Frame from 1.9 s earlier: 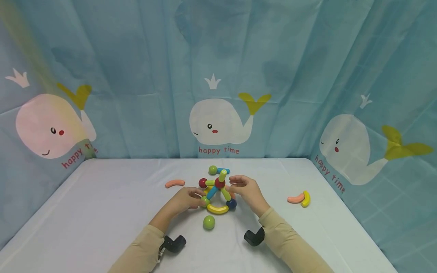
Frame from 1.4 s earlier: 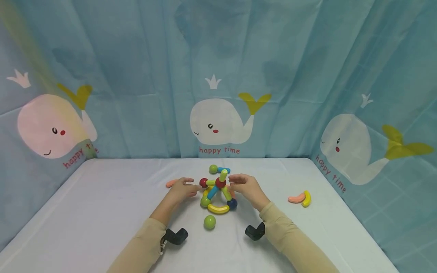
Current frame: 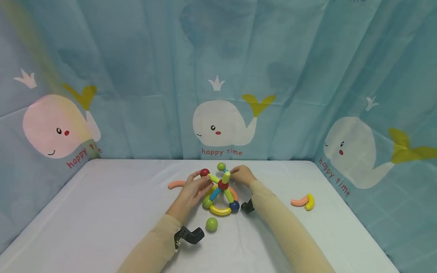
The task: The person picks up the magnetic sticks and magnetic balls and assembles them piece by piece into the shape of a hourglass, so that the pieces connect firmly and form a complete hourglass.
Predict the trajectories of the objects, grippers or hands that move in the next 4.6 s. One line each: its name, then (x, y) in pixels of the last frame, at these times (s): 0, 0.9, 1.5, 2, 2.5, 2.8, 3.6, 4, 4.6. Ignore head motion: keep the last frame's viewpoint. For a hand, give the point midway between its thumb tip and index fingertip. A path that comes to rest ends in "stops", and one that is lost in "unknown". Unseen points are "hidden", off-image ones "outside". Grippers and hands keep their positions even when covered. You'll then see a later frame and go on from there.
red magnetic ball on lime stick: (208, 175) (214, 166) stops
green magnetic ball on blue stick: (223, 168) (236, 162) (235, 164) (235, 163) (235, 163) (235, 163) (235, 163) (235, 163) (243, 181)
green magnetic ball: (212, 224) (212, 224) (212, 224) (212, 224) (212, 224) (200, 226) (212, 214) (233, 177) (230, 172)
left hand: (200, 174) (208, 167) (213, 173) (218, 182) (219, 185) stops
right hand: (224, 176) (227, 173) (226, 176) (225, 213) (205, 227) (196, 227) (208, 215) (229, 180) (226, 174)

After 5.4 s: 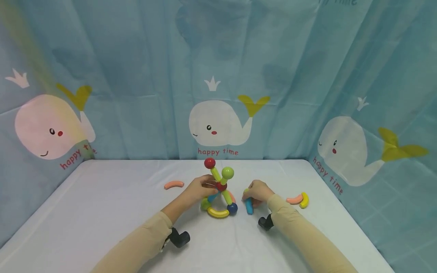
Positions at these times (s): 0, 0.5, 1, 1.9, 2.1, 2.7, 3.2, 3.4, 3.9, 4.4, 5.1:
green magnetic ball on blue stick: (248, 200) (242, 167) (235, 159) (231, 161) stops
left hand: (214, 187) (215, 186) (214, 187) (218, 185) (217, 185) (207, 184) (210, 187) (211, 188) (197, 177) (169, 181) (169, 189)
right hand: (242, 197) (237, 164) (227, 158) (229, 178) (229, 191) (227, 198) (227, 197) (227, 196) (229, 195) (230, 192) (219, 194)

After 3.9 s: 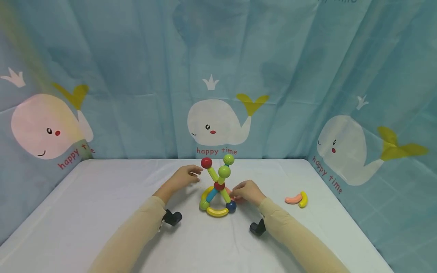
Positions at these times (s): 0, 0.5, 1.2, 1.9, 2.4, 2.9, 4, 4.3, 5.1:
pink curved magnetic stick: (173, 183) (173, 183) (177, 186) (184, 169) (189, 155) (193, 147) (218, 150) stops
left hand: (196, 177) (167, 180) (168, 189) (176, 171) (182, 158) (184, 149) (210, 148) stops
right hand: (228, 195) (228, 192) (218, 194) (221, 176) (222, 173) (232, 161) (227, 158) stops

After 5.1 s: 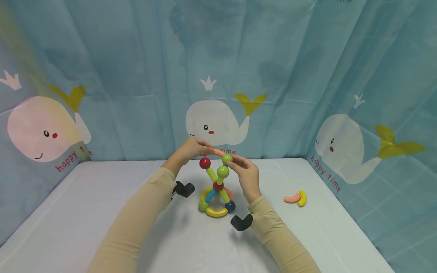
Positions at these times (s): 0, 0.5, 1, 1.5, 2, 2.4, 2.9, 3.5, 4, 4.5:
left hand: (210, 150) (206, 151) (204, 152) (204, 154) (202, 153) (202, 154) (202, 156) (201, 159) (199, 161) (199, 163)

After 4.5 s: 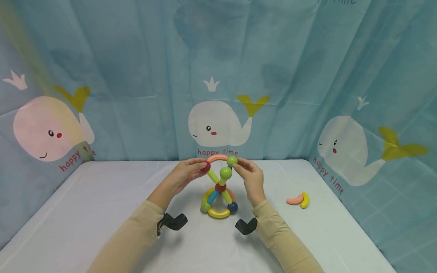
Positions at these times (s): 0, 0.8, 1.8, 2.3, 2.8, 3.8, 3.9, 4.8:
yellow curved magnetic stick: (306, 200) (306, 200) (306, 200) (304, 200) (289, 187) (240, 171) (240, 172) (234, 173)
left hand: (202, 163) (219, 181) stops
right hand: (231, 162) (234, 159) (313, 198) (304, 199) (286, 186) (238, 167) (237, 167) (231, 169)

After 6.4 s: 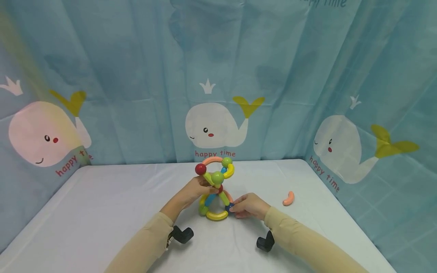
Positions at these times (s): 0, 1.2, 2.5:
pink curved magnetic stick: (212, 159) (198, 170) (201, 172)
red magnetic ball on lime stick: (203, 171) (206, 184) (210, 185)
green magnetic ball on blue stick: (227, 164) (209, 165) (212, 167)
green magnetic ball: (217, 177) (228, 172) (232, 173)
yellow curved magnetic stick: (231, 171) (220, 162) (222, 162)
pink curved magnetic stick: (290, 199) (290, 199) (271, 195)
right hand: (227, 211) (261, 181) (264, 192)

